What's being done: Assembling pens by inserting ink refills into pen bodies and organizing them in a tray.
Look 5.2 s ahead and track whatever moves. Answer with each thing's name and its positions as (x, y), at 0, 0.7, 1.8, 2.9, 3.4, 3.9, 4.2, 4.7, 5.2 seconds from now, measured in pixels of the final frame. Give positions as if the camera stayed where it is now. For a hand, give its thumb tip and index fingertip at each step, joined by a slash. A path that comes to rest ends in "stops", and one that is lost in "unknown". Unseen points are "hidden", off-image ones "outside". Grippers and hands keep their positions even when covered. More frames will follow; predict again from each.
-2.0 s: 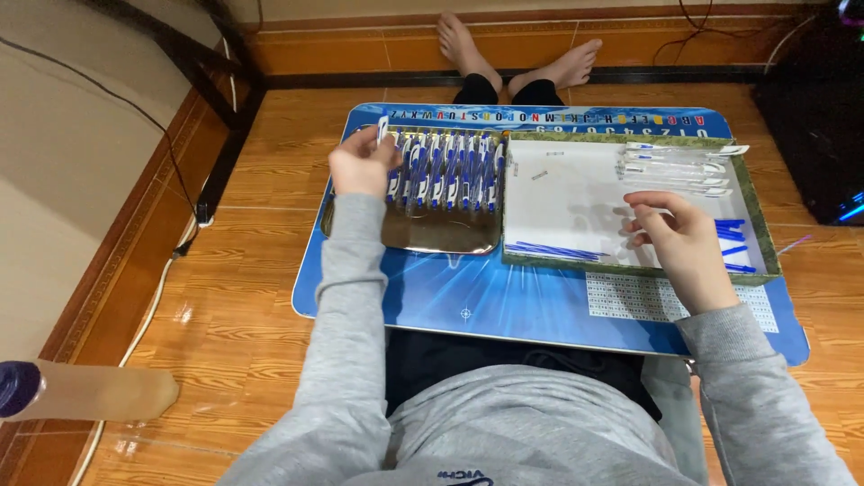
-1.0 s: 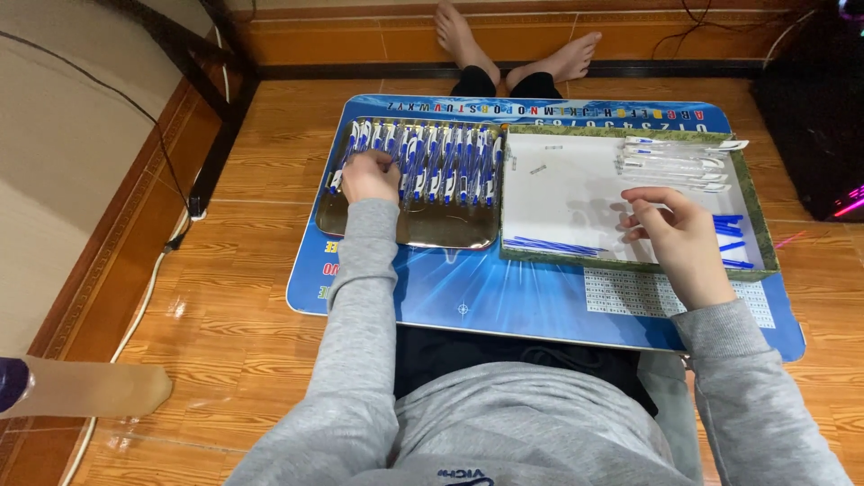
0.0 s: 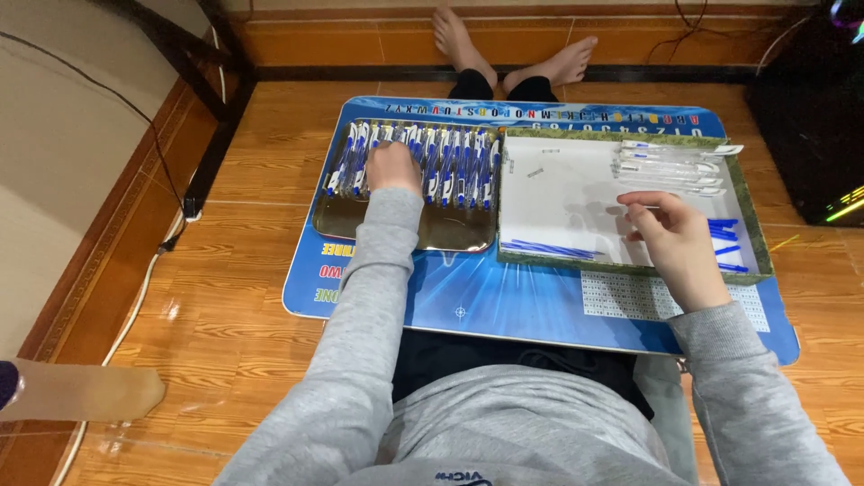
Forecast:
clear pen barrel with white clip: hidden (656, 176) (522, 213) (498, 237) (495, 237) (505, 208) (511, 209) stops
small metal spring: hidden hidden hidden hidden (513, 157) (529, 167) (525, 177) hidden hidden
left hand: (405, 166)/(403, 164) (484, 201)/(484, 195) (498, 181)/(508, 190) (509, 187)/(520, 209) (506, 187)/(519, 207) (514, 190)/(522, 186) (522, 188)/(534, 189) stops
right hand: (634, 209)/(622, 202) (647, 195)/(646, 185) (516, 184)/(517, 162) (505, 158)/(509, 150) (511, 164)/(517, 154) (538, 150)/(541, 126) (535, 174)/(535, 159) (540, 177)/(527, 168) (561, 255)/(558, 253)

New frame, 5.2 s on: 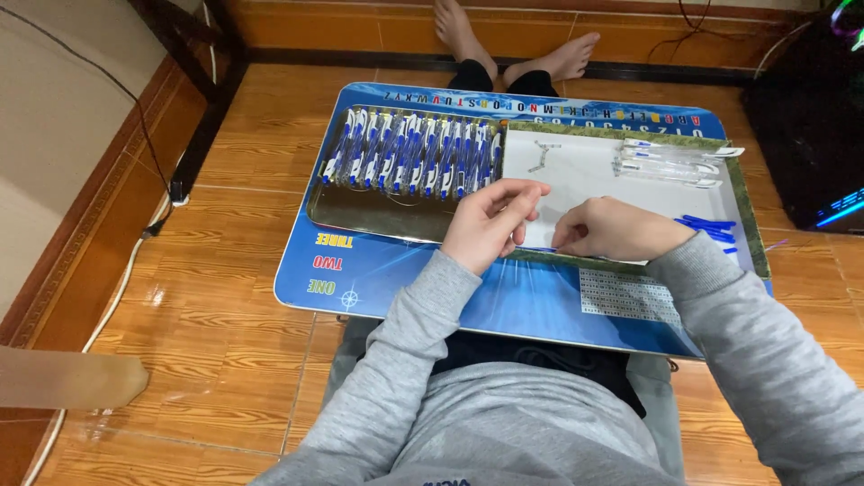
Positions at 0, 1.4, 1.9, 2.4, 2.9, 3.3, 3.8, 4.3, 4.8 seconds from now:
clear pen barrel with white clip: (518, 207) (532, 213) (495, 165) (495, 166) (497, 167) (539, 188) (543, 195) stops
blue ink refill: (553, 251) (575, 201) hidden hidden hidden hidden hidden hidden hidden
blue pen plunger: hidden hidden hidden (711, 259) (702, 252) (620, 194) (600, 166) stops
left hand: (533, 191)/(540, 187) (556, 213)/(558, 197) (522, 159)/(519, 146) (525, 161)/(521, 148) (526, 162)/(522, 149) (566, 187)/(568, 169) (577, 192)/(580, 180) (575, 192)/(577, 181) (583, 198)/(584, 188)
right hand: (564, 254)/(560, 251) (619, 203)/(592, 157) (699, 263)/(694, 260) (717, 259)/(700, 264) (714, 260)/(696, 246) (638, 192)/(638, 179) (630, 157)/(635, 144) (620, 166)/(625, 152) (606, 170)/(627, 157)

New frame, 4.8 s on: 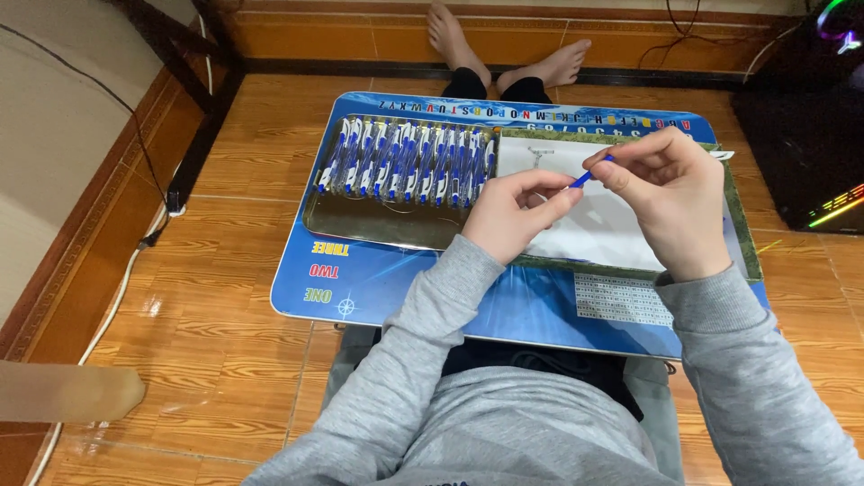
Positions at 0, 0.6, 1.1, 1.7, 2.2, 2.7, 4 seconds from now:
clear pen barrel with white clip: (537, 201) (526, 182) (535, 186) (385, 142) (335, 115) (347, 161) hidden
blue pen plunger: (589, 175) (551, 160) (557, 165) (394, 122) (317, 102) hidden hidden
left hand: (574, 201)/(576, 190) (549, 176)/(550, 157) (559, 187)/(554, 155) (397, 145)/(395, 132) (350, 117)/(347, 103) (366, 174)/(364, 156) (420, 158)/(417, 136)
right hand: (597, 173)/(616, 160) (615, 173)/(600, 167) (608, 182)/(597, 177) (608, 193)/(595, 182) (603, 207)/(594, 192) (605, 204)/(594, 192) (625, 162)/(630, 152)

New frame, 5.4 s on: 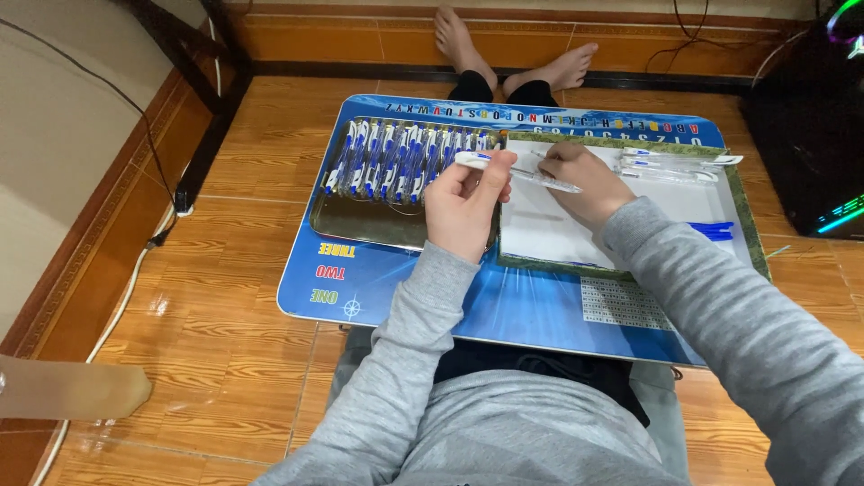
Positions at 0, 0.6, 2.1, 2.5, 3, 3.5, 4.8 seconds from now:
clear pen barrel with white clip: (516, 171) (497, 166) (527, 191) (529, 192) (526, 191) (523, 196) (539, 213)
blue ink refill: hidden hidden hidden hidden hidden (551, 258) (632, 156)
left hand: (508, 161)/(505, 156) (515, 160)/(522, 151) (554, 179)/(559, 169) (555, 179)/(561, 169) (547, 179)/(557, 168) (544, 184)/(552, 175) (566, 211)/(568, 208)
right hand: (547, 176)/(541, 169) (552, 169)/(553, 163) (567, 162)/(559, 157) (568, 166)/(559, 159) (573, 193)/(563, 174) (562, 265)/(559, 259) (631, 167)/(634, 154)

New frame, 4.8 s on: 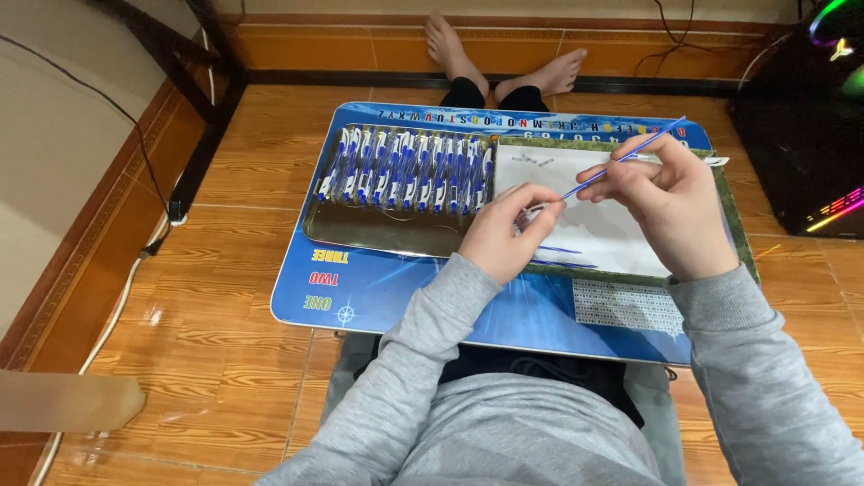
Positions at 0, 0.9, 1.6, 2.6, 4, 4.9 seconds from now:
clear pen barrel with white clip: (529, 216) (534, 205) (525, 206) (534, 212) (519, 205) (352, 157)
blue ink refill: (618, 159) (597, 186) hidden hidden hidden hidden
blue pen plunger: hidden hidden (693, 235) (660, 217) (555, 192) (340, 152)
left hand: (556, 214)/(558, 211) (557, 208)/(553, 186) (547, 202)/(542, 197) (558, 209)/(562, 195) (555, 199)/(548, 193) (366, 153)/(357, 143)
right hand: (618, 171)/(621, 158) (579, 199)/(568, 185) (696, 255)/(692, 230) (664, 214)/(667, 194) (564, 217)/(556, 187) (627, 214)/(639, 167)

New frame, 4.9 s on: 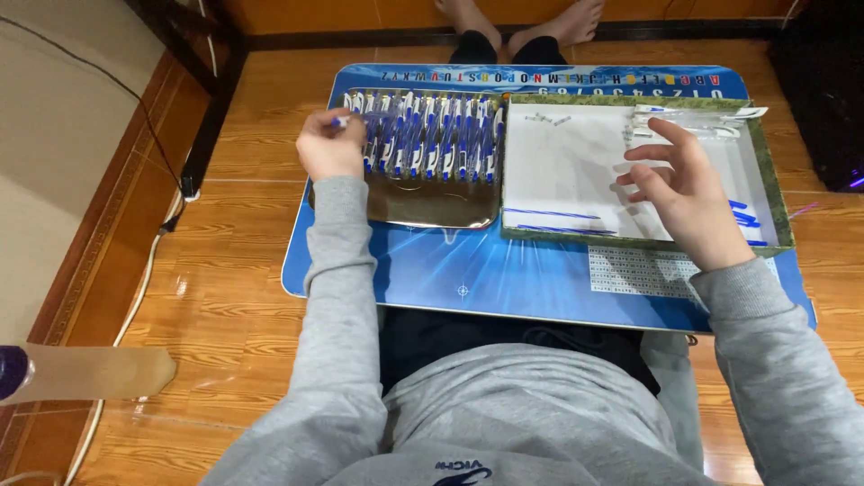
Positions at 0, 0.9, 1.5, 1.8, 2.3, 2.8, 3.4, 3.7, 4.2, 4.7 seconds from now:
clear pen barrel with white clip: hidden (669, 135) (670, 136) (602, 124) (512, 139) (518, 154) (529, 167) (533, 168) (526, 169) (506, 159)
small metal spring: hidden hidden hidden hidden hidden (628, 172) (563, 152) (559, 148) (559, 145) hidden
left hand: (360, 123)/(350, 112) (410, 157)/(411, 150) (481, 153)/(483, 149) (568, 142)/(567, 108) (524, 147)/(523, 119) (531, 159)/(538, 129) (559, 167)/(560, 156) (564, 166)/(564, 156) (557, 159)/(562, 150) (534, 148)/(540, 140)
right hand: (638, 174)/(652, 122) (627, 156)/(632, 130) (637, 137)/(644, 133) (608, 117)/(610, 105) (611, 160)/(617, 156) (628, 184)/(630, 172) (572, 155)/(568, 140) (567, 149)/(566, 137) (573, 140)/(560, 133) (561, 231)/(561, 232)

